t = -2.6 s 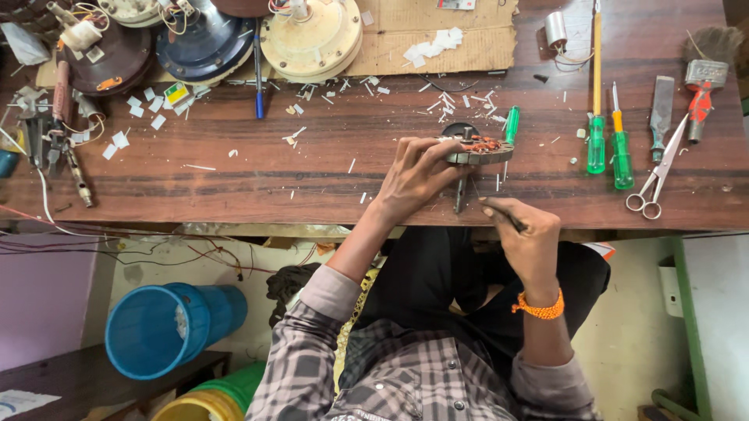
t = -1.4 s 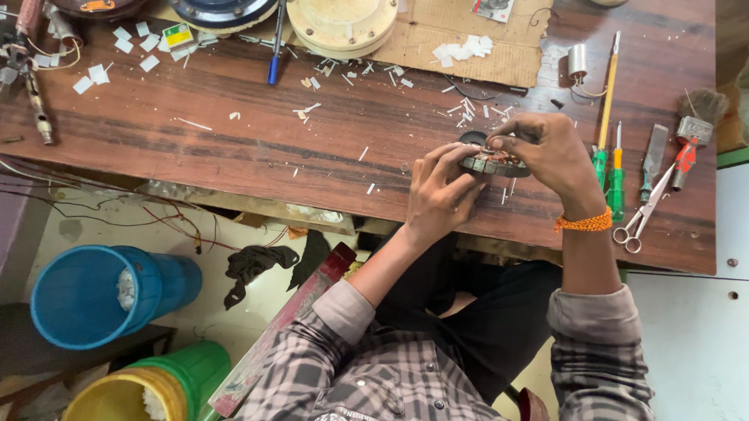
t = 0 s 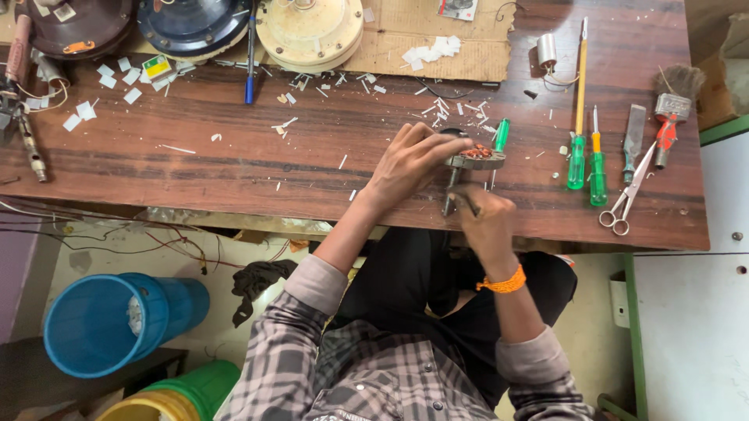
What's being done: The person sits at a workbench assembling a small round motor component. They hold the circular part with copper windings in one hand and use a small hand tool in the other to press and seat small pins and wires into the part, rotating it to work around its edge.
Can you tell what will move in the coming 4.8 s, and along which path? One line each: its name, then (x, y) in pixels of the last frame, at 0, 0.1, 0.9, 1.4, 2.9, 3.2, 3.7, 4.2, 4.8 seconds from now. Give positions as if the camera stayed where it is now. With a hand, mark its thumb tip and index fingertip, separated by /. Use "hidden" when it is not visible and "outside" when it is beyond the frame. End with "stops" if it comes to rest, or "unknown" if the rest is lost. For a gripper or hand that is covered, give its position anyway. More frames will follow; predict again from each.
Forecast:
round motor stator with copper windings and shaft: (470, 158) (469, 158) (453, 153) (458, 154) (472, 156) (464, 152) (459, 151) (469, 152) (471, 158)
small dark metal hand tool: (468, 202) (463, 205) (483, 148) (485, 135) (480, 205) (509, 214) (496, 137) (518, 123) (561, 141)
left hand: (450, 172)/(472, 141) (447, 176)/(476, 159) (461, 181)/(460, 180) (457, 178)/(456, 181) (440, 184)/(464, 176) (447, 183)/(451, 173) (459, 177)/(456, 180) (465, 164)/(463, 165) (467, 173)/(471, 111)
right hand: (456, 195)/(455, 190) (457, 198)/(455, 193) (460, 147)/(466, 140) (462, 139)/(465, 136) (463, 200)/(468, 196) (486, 206)/(489, 200) (471, 134)/(476, 128) (498, 122)/(503, 117) (527, 135)/(527, 131)

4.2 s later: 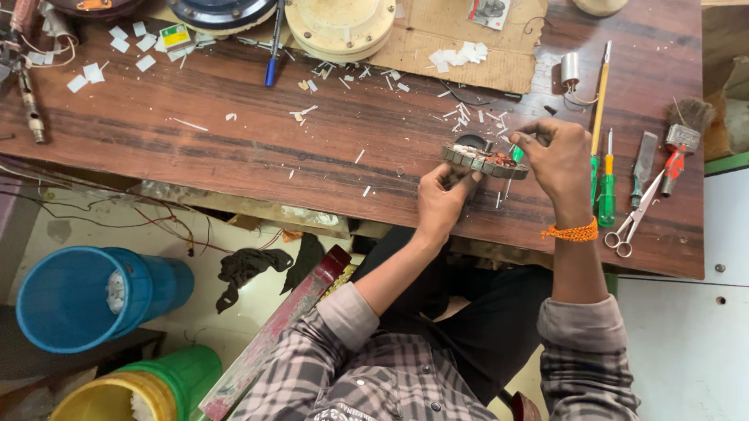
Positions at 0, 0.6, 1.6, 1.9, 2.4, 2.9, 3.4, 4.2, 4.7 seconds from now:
small dark metal hand tool: (535, 138) (580, 160) (488, 214) (491, 216) (503, 208) (522, 212) (548, 207) (503, 200) (494, 199)
left hand: (479, 172)/(476, 173) (482, 182)/(497, 120) (470, 181)/(484, 141) (469, 174)/(484, 152) (461, 166)/(482, 147) (462, 163)/(486, 150) (473, 175)/(497, 155) (467, 170)/(487, 153) (465, 167)/(489, 145)
right hand: (515, 134)/(521, 130) (547, 151)/(547, 147) (477, 209)/(477, 202) (476, 205)/(482, 199) (488, 197)/(496, 190) (513, 187)/(516, 193) (535, 201)/(526, 205) (498, 191)/(504, 180) (483, 183)/(491, 175)

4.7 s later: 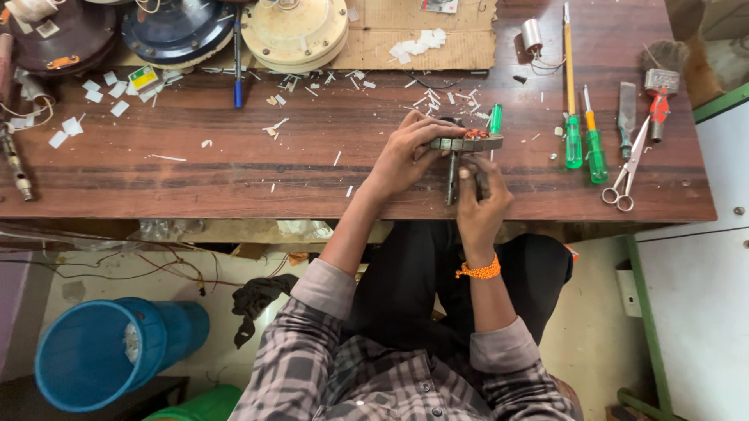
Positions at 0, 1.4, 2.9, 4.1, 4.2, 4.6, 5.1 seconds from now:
small dark metal hand tool: (479, 180) (508, 171) (527, 128) (504, 155) (493, 137) (493, 106) (499, 94)
left hand: (443, 154)/(460, 128) (463, 169)/(459, 160) (462, 154)/(461, 90) (470, 165)/(464, 160) (467, 161)/(461, 154) (466, 149)/(465, 155) (465, 142)/(460, 143)
right hand: (464, 167)/(470, 157) (489, 170)/(492, 158) (497, 129)/(505, 124) (479, 153)/(490, 148) (468, 134)/(476, 128) (467, 117)/(473, 114) (481, 103)/(487, 101)

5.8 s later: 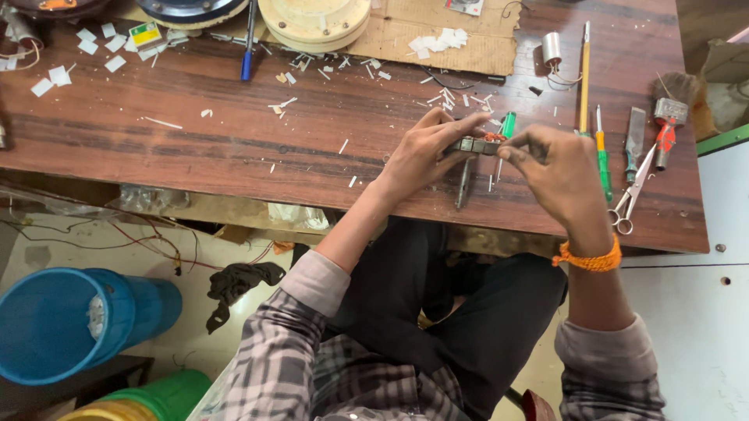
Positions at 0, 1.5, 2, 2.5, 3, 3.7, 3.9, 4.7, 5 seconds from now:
small dark metal hand tool: (527, 150) (508, 134) (518, 104) (545, 146) (495, 184) (493, 205) (506, 206) (510, 115) (517, 103)
left hand: (474, 160)/(487, 107) (469, 157)/(460, 150) (473, 162)/(475, 151) (467, 151)/(486, 100) (465, 167)/(493, 128) (443, 169)/(475, 164) (455, 170)/(473, 163) (471, 163)/(463, 160) (481, 159)/(504, 131)
right hand: (503, 149)/(510, 144) (482, 131)/(494, 127) (499, 108)/(505, 104) (521, 141)/(528, 139) (483, 179)/(489, 173) (476, 197)/(479, 192) (486, 202)/(488, 192) (488, 116)/(489, 112) (498, 105)/(502, 100)

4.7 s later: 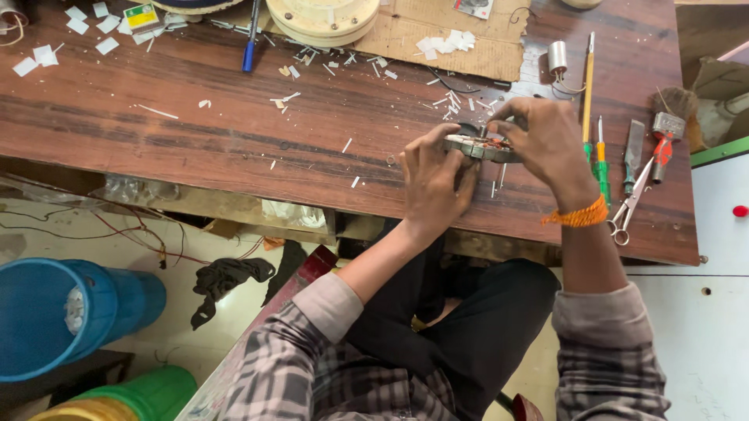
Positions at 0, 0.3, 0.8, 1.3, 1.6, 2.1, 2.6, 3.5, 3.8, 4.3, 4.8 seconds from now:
small dark metal hand tool: (513, 122) (520, 111) (527, 175) (482, 197) (500, 215) (510, 158) (507, 120) (546, 142) (516, 180) (487, 202) (523, 198)
left hand: (472, 168)/(465, 165) (482, 165)/(508, 138) (468, 167)/(505, 126) (461, 165)/(492, 130) (449, 173)/(478, 168) (473, 170)/(472, 159) (475, 171)/(465, 163) (465, 158)/(494, 97) (470, 167)/(499, 138) (451, 176)/(494, 171) (469, 177)/(471, 170)
right hand: (491, 122)/(493, 117) (501, 112)/(505, 107) (501, 169)/(508, 161) (477, 192)/(475, 184) (483, 206)/(488, 200) (487, 153)/(493, 146) (482, 123)/(483, 119) (524, 139)/(528, 135) (493, 175)/(498, 168) (474, 197)/(484, 196) (501, 190)/(508, 182)

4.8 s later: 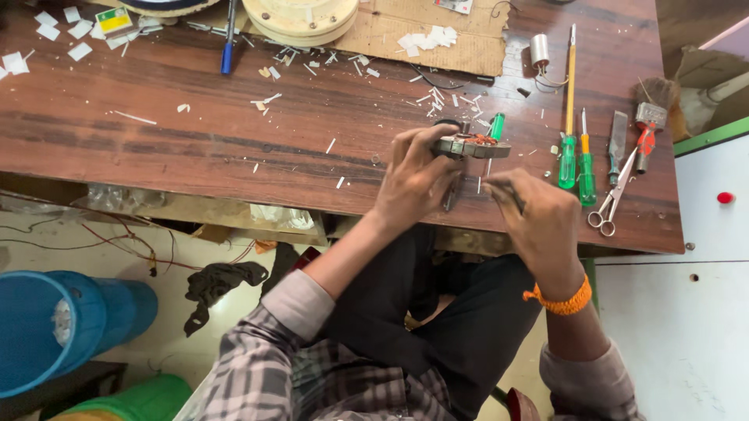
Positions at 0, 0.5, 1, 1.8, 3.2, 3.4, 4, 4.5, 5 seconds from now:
round motor stator with copper windings and shaft: (470, 147) (461, 142) (474, 146) (469, 148) (478, 141) (479, 143) (469, 150) (466, 149) (459, 171)
small dark metal hand tool: (508, 193) (497, 119) (506, 111) (482, 196) (502, 105) (514, 107) (566, 163) (508, 196) (471, 232)
left hand: (455, 174)/(456, 167) (460, 167)/(455, 161) (462, 160)/(476, 128) (450, 160)/(459, 97) (461, 161)/(455, 154) (464, 161)/(455, 155) (455, 161)/(461, 77) (453, 164)/(451, 75) (443, 201)/(441, 123)
right hand: (486, 186)/(492, 178) (476, 120)/(479, 114) (490, 114)/(494, 107) (467, 193)/(473, 187) (481, 107)/(490, 99) (494, 110)/(502, 103) (534, 162)/(537, 158) (484, 194)/(489, 187) (459, 229)/(465, 224)

